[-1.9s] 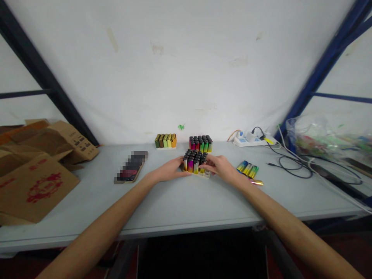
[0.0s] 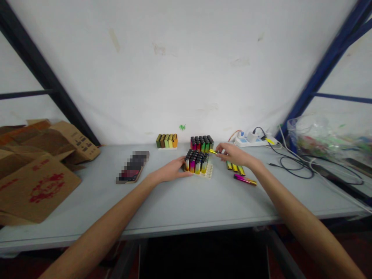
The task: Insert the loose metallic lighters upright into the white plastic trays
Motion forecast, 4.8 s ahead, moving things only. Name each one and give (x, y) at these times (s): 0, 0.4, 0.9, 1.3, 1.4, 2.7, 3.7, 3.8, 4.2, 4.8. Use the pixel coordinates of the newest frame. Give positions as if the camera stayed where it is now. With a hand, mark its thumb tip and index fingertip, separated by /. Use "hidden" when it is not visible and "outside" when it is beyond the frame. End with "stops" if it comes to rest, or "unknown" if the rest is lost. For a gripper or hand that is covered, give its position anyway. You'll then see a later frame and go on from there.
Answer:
light blue and gold lighter: (217, 153) (217, 152) (218, 150) (220, 152) (222, 152) (207, 165) (203, 168) stops
dark blue and gold lighter: (230, 166) (230, 166) (230, 166) hidden hidden hidden (229, 160) (227, 159) (222, 152) (225, 155)
right hand: (216, 156)/(217, 154) (217, 152)/(219, 152) (217, 149)/(214, 149) (216, 148)/(216, 152) (215, 147)/(219, 155) (206, 166)/(210, 168) (224, 158)/(228, 155) (223, 160)/(224, 155) (217, 154)/(217, 155) (215, 151)/(224, 160)

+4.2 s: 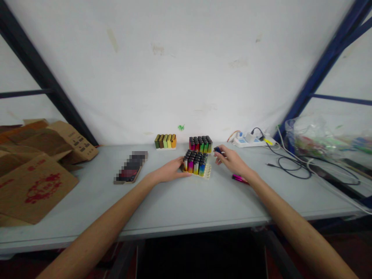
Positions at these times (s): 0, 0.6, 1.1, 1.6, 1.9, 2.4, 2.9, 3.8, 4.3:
dark blue and gold lighter: (220, 152) (223, 156) (221, 152) (210, 160) (209, 160) (210, 160) (210, 160) (210, 160) hidden
silver and gold lighter: hidden hidden hidden hidden hidden (234, 162) (224, 152) (220, 154) (209, 161)
right hand: (215, 154)/(215, 156) (214, 152)/(222, 160) (214, 149)/(215, 155) (209, 158)/(213, 164) (210, 160)/(211, 162) (227, 162)/(230, 157) (221, 147)/(219, 148) (211, 152)/(217, 158) (209, 156)/(211, 158)

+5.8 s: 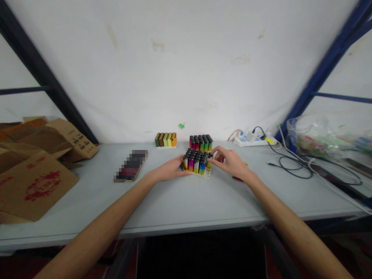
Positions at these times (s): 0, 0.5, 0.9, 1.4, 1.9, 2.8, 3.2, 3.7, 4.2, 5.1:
green and gold lighter: (240, 167) (240, 167) (232, 160) (228, 149) (227, 153) (211, 161) stops
magenta and gold lighter: (238, 179) (238, 179) (238, 179) (238, 179) (238, 179) hidden hidden (243, 179) (228, 161) (223, 156)
right hand: (209, 160)/(211, 157) (237, 160)/(239, 159) (231, 163)/(234, 162) (220, 146)/(223, 154) (219, 150)/(227, 158) (208, 160)/(212, 157) (208, 162)/(210, 157) (237, 178)/(239, 174) (226, 162)/(227, 159) (216, 154)/(223, 162)

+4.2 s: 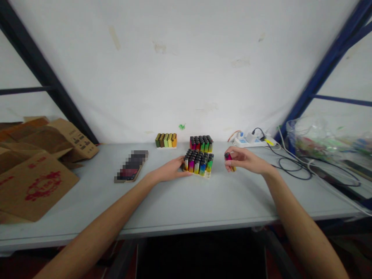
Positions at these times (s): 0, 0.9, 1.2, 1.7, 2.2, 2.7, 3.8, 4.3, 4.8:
white plastic lighter tray: (198, 167) (198, 168) (198, 167) (198, 167) (198, 167) (199, 168) (202, 160) stops
magenta and gold lighter: (230, 162) (225, 157) (221, 154) (210, 166) (208, 169) (214, 163) stops
left hand: (193, 174)/(193, 165) (193, 174)/(193, 165) (193, 174)/(193, 165) (193, 174)/(194, 165) (193, 174)/(193, 165) (193, 176)/(193, 153) (200, 171)/(194, 147) (202, 172)/(193, 145) (181, 152)/(182, 151)
right hand: (227, 163)/(227, 161) (216, 155)/(224, 163) (213, 153)/(215, 157) (209, 162)/(210, 160) (208, 165)/(210, 161) (218, 150)/(219, 150) (211, 139)/(202, 140) (215, 138)/(203, 142) (218, 147)/(217, 151)

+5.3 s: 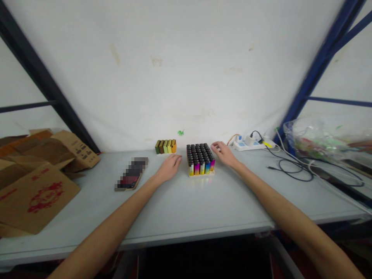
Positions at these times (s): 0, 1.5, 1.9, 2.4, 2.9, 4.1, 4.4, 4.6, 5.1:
white plastic lighter tray: (201, 167) (197, 165) (200, 171) (208, 171) (216, 167) stops
bunch of colorful metallic lighters: (201, 162) (197, 161) (200, 165) (208, 164) (221, 161) (228, 169) (229, 168) (229, 167) (232, 167)
left hand: (181, 159)/(184, 158) (197, 171)/(194, 157) (202, 180)/(199, 160) (203, 180)/(200, 161) (216, 180)/(208, 154) unknown
right hand: (212, 147)/(210, 148) (196, 161)/(194, 153) (191, 169)/(190, 158) (194, 162)/(198, 155) (211, 149)/(214, 155) (214, 157)/(211, 156) (216, 157)/(214, 156) (217, 157)/(215, 156) (226, 150)/(224, 157)

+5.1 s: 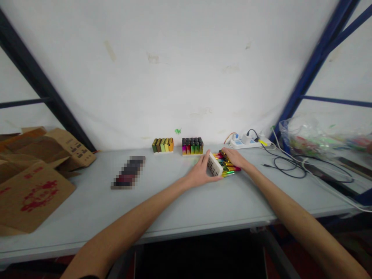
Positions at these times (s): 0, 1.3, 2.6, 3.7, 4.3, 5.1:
bunch of colorful metallic lighters: (228, 164) (229, 165) (234, 164) (237, 164) (241, 163) (241, 162)
right hand: (223, 148)/(220, 155) (216, 147)/(210, 149) (216, 159)/(210, 159) (221, 160)/(217, 158) (216, 163)/(212, 163) (214, 169)/(209, 167)

